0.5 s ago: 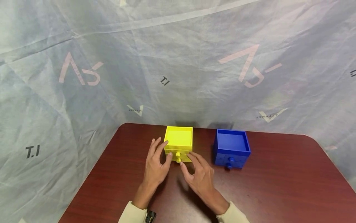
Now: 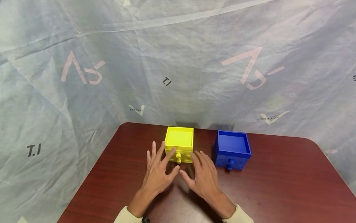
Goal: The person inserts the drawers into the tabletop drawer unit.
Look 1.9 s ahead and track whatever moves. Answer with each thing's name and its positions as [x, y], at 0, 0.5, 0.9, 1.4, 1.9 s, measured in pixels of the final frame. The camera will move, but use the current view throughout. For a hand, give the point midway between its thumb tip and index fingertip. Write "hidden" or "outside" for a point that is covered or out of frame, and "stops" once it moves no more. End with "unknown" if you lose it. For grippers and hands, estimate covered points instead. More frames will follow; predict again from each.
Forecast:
left hand: [177, 157] [175, 159] [171, 158] [170, 157] unknown
right hand: [186, 162] [190, 164] [194, 164] [197, 166] [204, 164]

